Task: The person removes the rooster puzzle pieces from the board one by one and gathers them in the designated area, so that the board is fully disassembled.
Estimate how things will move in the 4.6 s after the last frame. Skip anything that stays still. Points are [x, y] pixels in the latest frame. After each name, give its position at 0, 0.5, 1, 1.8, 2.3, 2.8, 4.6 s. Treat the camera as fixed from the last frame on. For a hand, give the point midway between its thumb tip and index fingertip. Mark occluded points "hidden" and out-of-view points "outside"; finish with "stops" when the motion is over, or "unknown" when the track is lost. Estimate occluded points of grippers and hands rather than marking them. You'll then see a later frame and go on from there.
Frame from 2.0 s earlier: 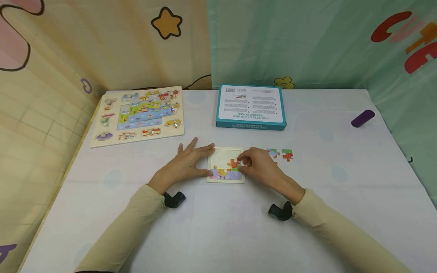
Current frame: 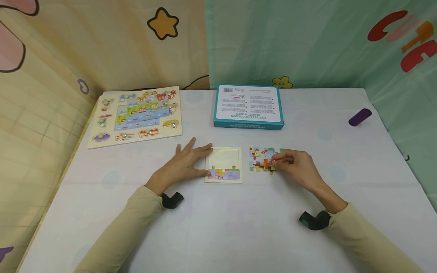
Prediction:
orange-red jigsaw piece: [267, 165] [283, 166] stops
right hand: [273, 163] [290, 164] [290, 164] [290, 165] [279, 163] [243, 166] [214, 172]

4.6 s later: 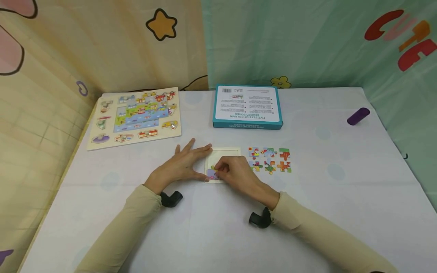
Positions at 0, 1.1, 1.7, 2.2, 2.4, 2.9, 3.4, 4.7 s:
purple-pink corner jigsaw piece: [212, 174] [241, 177] [255, 182] [255, 182] [255, 182] [255, 181] hidden hidden
right hand: [214, 173] [244, 176] [258, 181] [259, 180] [259, 180] [258, 179] [239, 173] [227, 174]

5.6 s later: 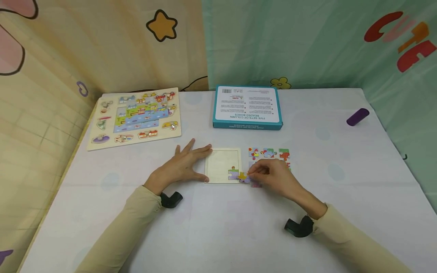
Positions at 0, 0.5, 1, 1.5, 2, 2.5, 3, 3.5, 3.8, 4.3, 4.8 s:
yellow-purple edge jigsaw piece: [244, 177] [268, 181] [271, 182] stops
purple-green corner jigsaw piece: [233, 174] [233, 174] [233, 174] [233, 174] [233, 174] [233, 174] [233, 174] [233, 174] [237, 173] [272, 179] [289, 183]
right hand: [249, 178] [275, 180] [277, 181] [277, 181] [275, 176] [248, 174] [232, 172] [234, 170] [238, 169] [273, 173] [290, 177]

